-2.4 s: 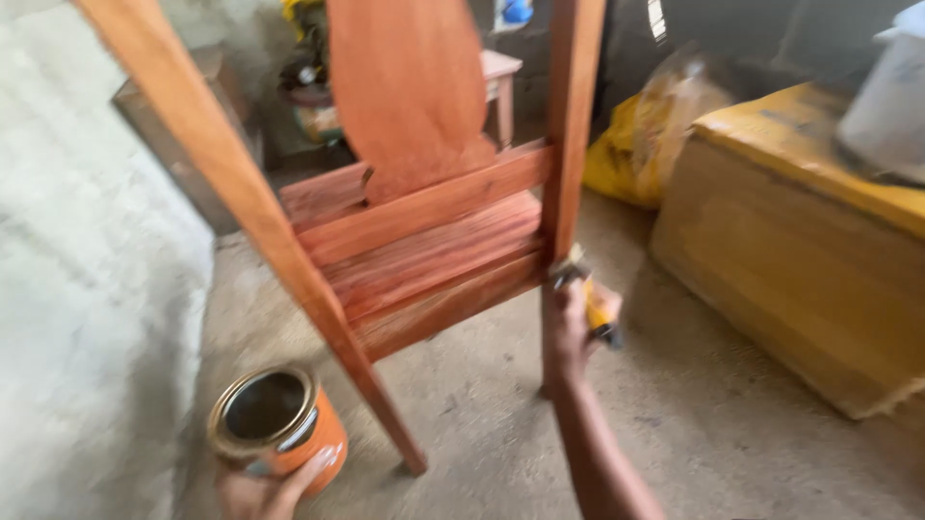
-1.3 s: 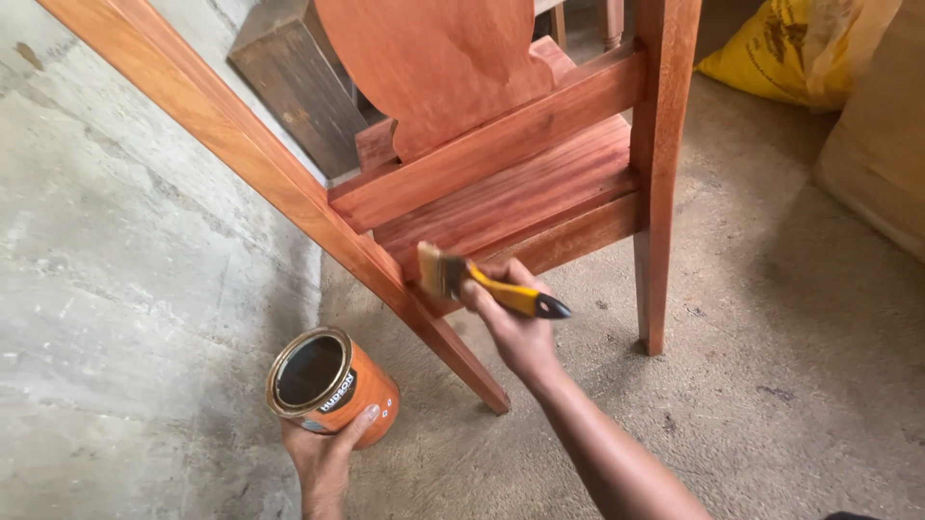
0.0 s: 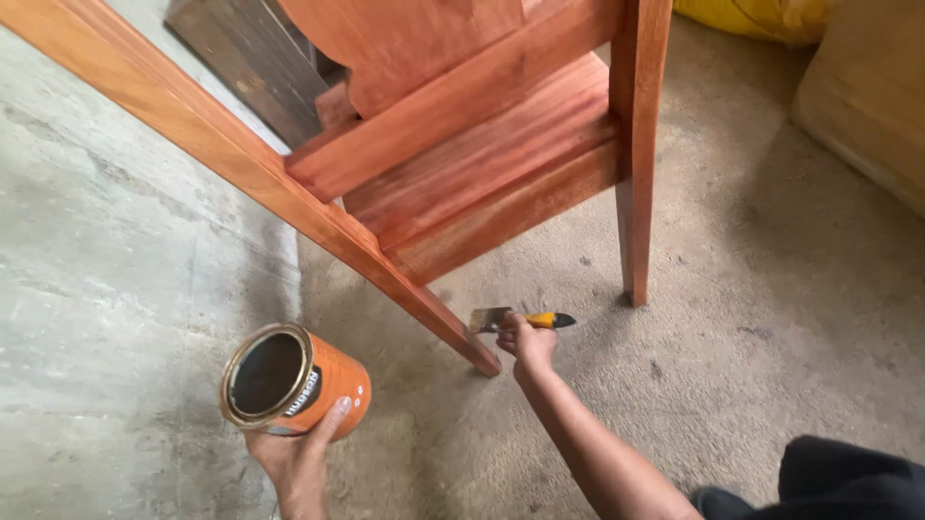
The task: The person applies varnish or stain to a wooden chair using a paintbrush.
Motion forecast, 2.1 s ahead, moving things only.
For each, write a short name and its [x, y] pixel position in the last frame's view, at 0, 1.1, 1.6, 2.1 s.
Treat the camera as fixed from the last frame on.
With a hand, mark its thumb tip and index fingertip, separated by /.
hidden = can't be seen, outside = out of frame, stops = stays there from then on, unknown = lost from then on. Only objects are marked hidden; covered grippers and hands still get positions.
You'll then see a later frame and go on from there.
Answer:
orange varnish can: [295, 384] [288, 381] [316, 350] [313, 358]
yellow-handled paintbrush: [520, 321] [468, 300] [551, 254] [585, 273]
left hand: [344, 400]/[287, 367] [331, 390]/[261, 361] [367, 370]/[297, 333] [364, 379]/[299, 337]
right hand: [507, 314]/[507, 318] [473, 291]/[470, 298] [555, 261]/[554, 248] [575, 268]/[584, 260]

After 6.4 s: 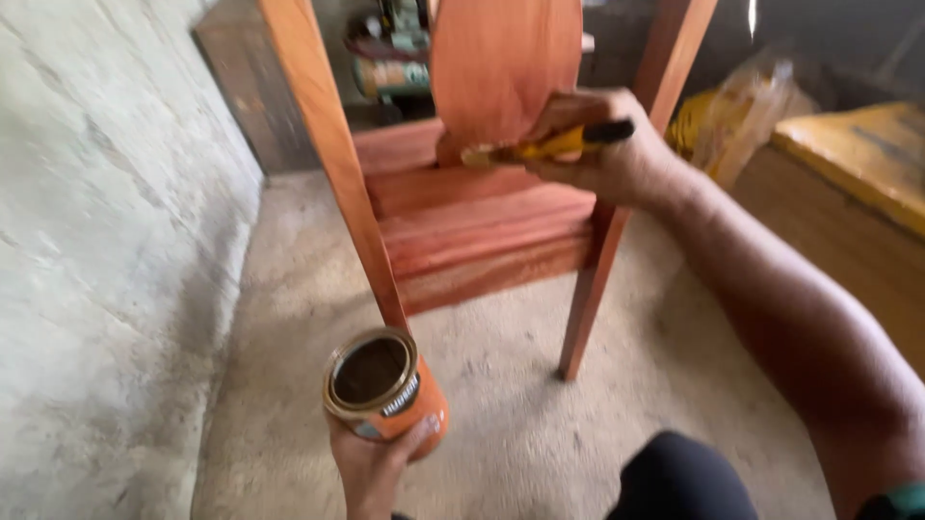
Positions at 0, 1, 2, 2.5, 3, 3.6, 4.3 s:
orange varnish can: [384, 390] [383, 394] [340, 411] [310, 429] outside outside [294, 463]
yellow-handled paintbrush: [546, 144] hidden [743, 216] [694, 168] [311, 333] [363, 303] [581, 318]
left hand: [433, 418]/[358, 369] [425, 419]/[369, 371] [393, 423]/[302, 402] [366, 445]/[276, 418] outside/[180, 519] outside [344, 484]/[281, 435]

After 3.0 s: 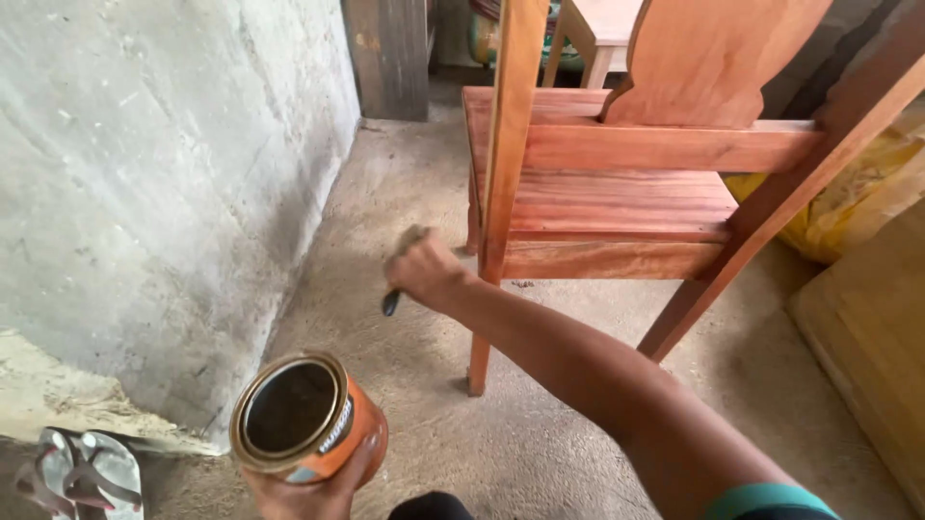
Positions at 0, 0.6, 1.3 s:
orange varnish can: [308, 422] [281, 435] [375, 383]
yellow-handled paintbrush: [403, 270] [451, 257] [677, 327]
left hand: [368, 436]/[272, 399] [340, 451]/[235, 413] [414, 415]/[368, 354]
right hand: [424, 266]/[427, 260] [467, 268]/[461, 258] [686, 338]/[656, 319]

